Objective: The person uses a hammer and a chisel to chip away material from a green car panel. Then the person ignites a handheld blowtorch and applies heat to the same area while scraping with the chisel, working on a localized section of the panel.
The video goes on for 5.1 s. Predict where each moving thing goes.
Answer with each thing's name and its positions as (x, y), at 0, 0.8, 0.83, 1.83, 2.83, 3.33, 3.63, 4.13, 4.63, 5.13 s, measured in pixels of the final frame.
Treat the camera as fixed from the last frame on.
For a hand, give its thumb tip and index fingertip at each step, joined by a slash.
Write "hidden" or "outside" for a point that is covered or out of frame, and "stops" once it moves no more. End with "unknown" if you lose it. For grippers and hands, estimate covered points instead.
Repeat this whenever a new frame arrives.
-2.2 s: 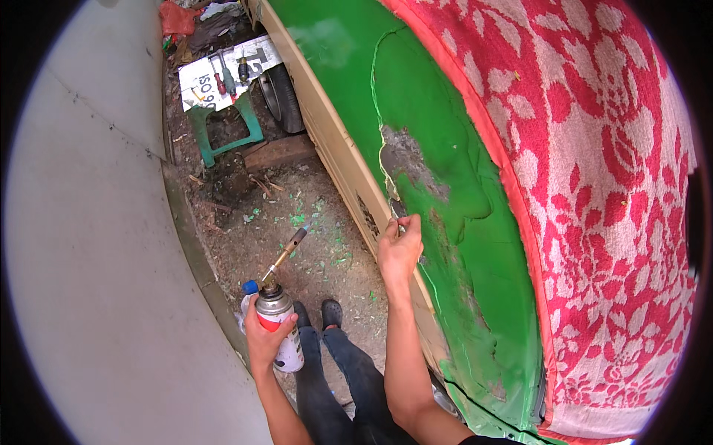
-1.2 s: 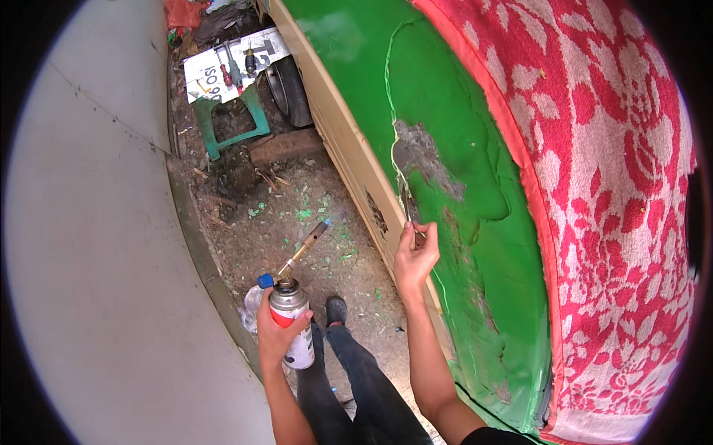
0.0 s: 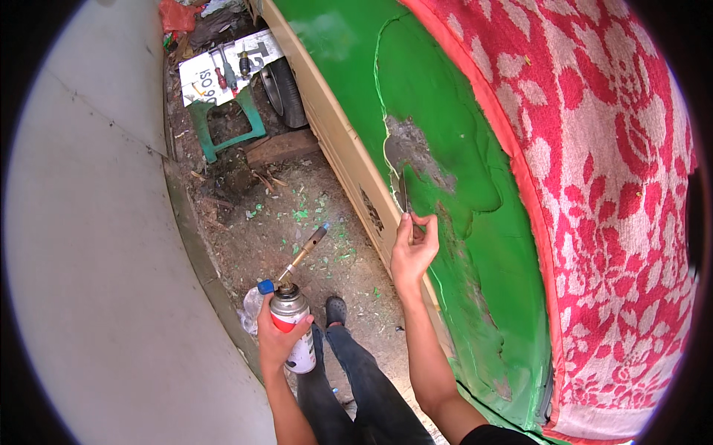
blowtorch with white gas canister: (291, 315) (290, 318) (289, 315) (298, 308) (330, 272) (332, 265) (330, 259) (326, 261) (329, 261) (333, 261)
flat metal scraper chisel: (405, 207) (407, 212) (403, 203) (400, 199) (408, 248) (412, 226) (405, 222) (401, 223) (405, 210) (407, 216)
left hand: (310, 317)/(283, 290) (308, 320)/(279, 294) (309, 320)/(280, 293) (321, 313)/(293, 289) (351, 280)/(334, 260) (351, 276)/(338, 255) (349, 270)/(335, 250) (346, 273)/(331, 253) (349, 273)/(334, 253) (352, 274)/(336, 253)
right hand: (405, 215)/(409, 224) (406, 215)/(412, 223) (403, 213)/(409, 221) (401, 209)/(406, 217) (413, 254)/(416, 263) (413, 236)/(415, 248) (404, 229)/(410, 240) (403, 226)/(408, 235) (405, 223)/(411, 233) (403, 228)/(408, 239)

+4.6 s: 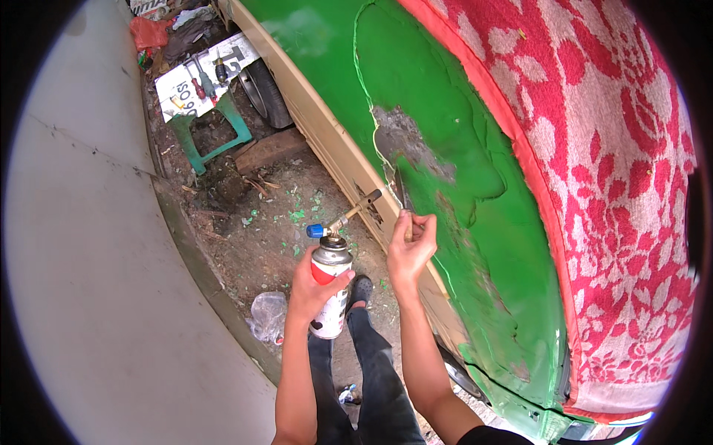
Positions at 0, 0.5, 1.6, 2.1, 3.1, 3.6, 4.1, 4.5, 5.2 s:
blowtorch with white gas canister: (332, 266) (336, 266) (326, 265) (334, 259) (331, 257) (288, 290) (281, 294) (288, 295) (300, 290)
flat metal scraper chisel: (404, 205) (407, 211) (411, 218) (407, 214) (391, 207) (390, 242) (399, 201) (401, 200) (400, 207)
left hand: (354, 276)/(336, 257) (356, 277)/(338, 257) (349, 271)/(331, 253) (355, 265)/(337, 249) (353, 264)/(334, 247) (308, 290)/(288, 274) (298, 294)/(279, 278) (309, 297)/(288, 280) (322, 296)/(300, 276)
right hand: (405, 218)/(413, 228) (403, 223)/(410, 234) (405, 226)/(410, 236) (403, 219)/(409, 229) (393, 217)/(403, 225) (385, 235)/(394, 244) (394, 208)/(405, 218) (401, 211)/(409, 221) (401, 215)/(407, 225)

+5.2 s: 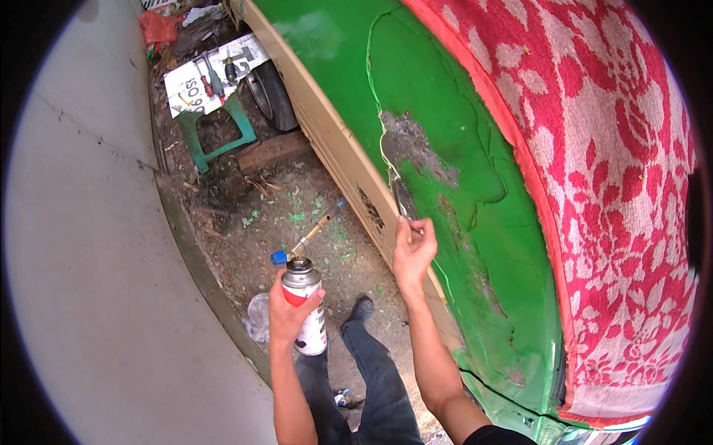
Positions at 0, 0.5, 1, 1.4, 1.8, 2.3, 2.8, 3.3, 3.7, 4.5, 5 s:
blowtorch with white gas canister: (302, 288) (303, 284) (274, 287) (276, 290) (286, 287) (285, 290) (290, 290) (316, 282) (324, 278) (281, 281) (278, 284)
flat metal scraper chisel: (403, 210) (392, 205) (374, 207) (395, 210) (382, 197) (396, 215) (393, 208) (402, 212) (401, 211) (401, 218) (398, 216)
left hand: (324, 295)/(302, 275) (325, 290)/(303, 269) (296, 287)/(271, 270) (297, 290)/(275, 274) (309, 291)/(286, 274) (306, 292)/(284, 275) (313, 293)/(288, 274) (339, 289)/(318, 267) (347, 287)/(326, 266) (303, 281)/(279, 266) (298, 284)/(273, 268)
right hand: (404, 218)/(410, 228) (391, 210)/(396, 222) (376, 212)/(386, 219) (393, 215)/(401, 226) (390, 200)/(398, 211) (391, 213)/(400, 223) (393, 209)/(402, 220) (405, 221)/(410, 232) (404, 219)/(409, 229) (401, 226)/(408, 236) (398, 224)/(405, 234)

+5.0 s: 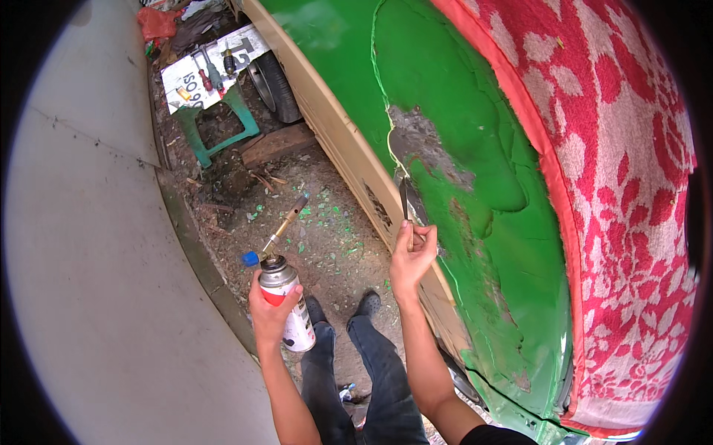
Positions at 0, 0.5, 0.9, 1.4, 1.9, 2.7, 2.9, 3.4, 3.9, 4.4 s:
blowtorch with white gas canister: (280, 287) (266, 294) (276, 296) (286, 298) (273, 298) (281, 293) (273, 292) (267, 300) (246, 302) (285, 288)
flat metal scraper chisel: (405, 215) (405, 212) (406, 204) (405, 202) (399, 185) (395, 187) (387, 178) (399, 183) (378, 193) (401, 223)
left hand: (301, 287)/(275, 269) (286, 294)/(263, 277) (298, 298)/(271, 276) (308, 303)/(285, 282) (293, 299)/(272, 281) (302, 296)/(276, 277) (295, 295)/(267, 274) (288, 300)/(260, 280) (271, 299)/(244, 283) (308, 291)/(282, 272)
right hand: (406, 224)/(413, 234) (401, 220)/(408, 231) (406, 206)/(413, 217) (406, 208)/(411, 220) (400, 190)/(411, 200) (389, 194)/(400, 198) (383, 184)/(394, 185) (399, 190)/(407, 195) (374, 201)/(385, 198) (404, 231)/(408, 241)

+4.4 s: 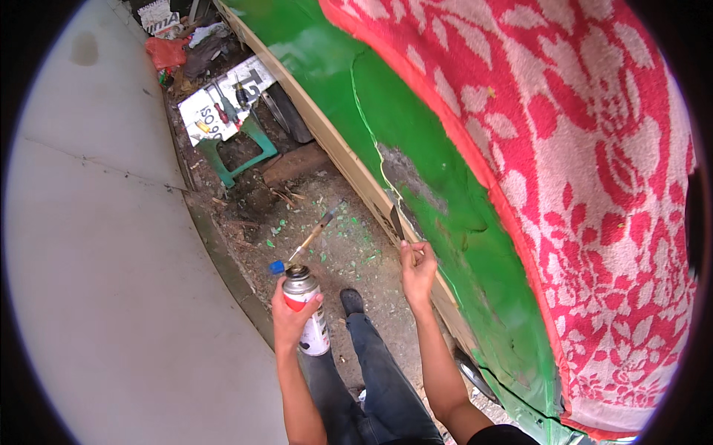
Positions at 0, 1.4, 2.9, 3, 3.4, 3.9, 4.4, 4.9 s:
blowtorch with white gas canister: (302, 295) (340, 269) (278, 288) (279, 288) (283, 284) (281, 285) (290, 286) (292, 287)
flat metal scraper chisel: (401, 236) (406, 222) (404, 229) (405, 230) (402, 221) (400, 218) (396, 210) (378, 210)
left hand: (321, 297)/(300, 282) (359, 277)/(341, 259) (293, 288)/(277, 275) (295, 288)/(278, 275) (298, 284)/(275, 268) (296, 284)/(277, 271) (307, 289)/(288, 273) (309, 288)/(288, 270)
right hand: (404, 243)/(409, 251) (409, 227)/(402, 250) (406, 235)/(400, 257) (407, 235)/(402, 257) (405, 225)/(400, 247) (404, 221)/(397, 244) (401, 213)/(399, 238) (371, 217)/(378, 231)

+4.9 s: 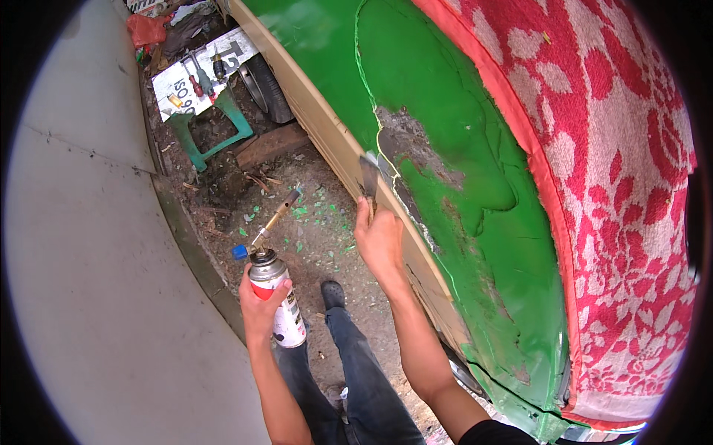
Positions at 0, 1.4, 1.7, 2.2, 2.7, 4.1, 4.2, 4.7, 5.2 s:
blowtorch with white gas canister: (270, 281) (265, 289) (264, 290) (266, 289) (271, 289) (313, 276) (317, 274) (329, 266) (336, 265)
flat metal scraper chisel: (370, 191) (395, 194) (396, 189) (399, 196) (398, 199) (419, 226) stops
left hand: (289, 282)/(264, 262) (283, 289)/(259, 272) (283, 288)/(260, 271) (286, 289)/(265, 274) (292, 290)/(269, 274) (335, 285)/(313, 259) (340, 283)/(318, 259) (353, 277)/(332, 252) (359, 274)/(337, 250)
right hand: (363, 199)/(369, 216) (397, 202)/(392, 231) (401, 198)/(395, 224) (404, 203)/(396, 231) (401, 207)/(393, 234) (423, 234)/(417, 262) (421, 234)/(416, 262) (426, 225)/(412, 253) (427, 225)/(417, 253)

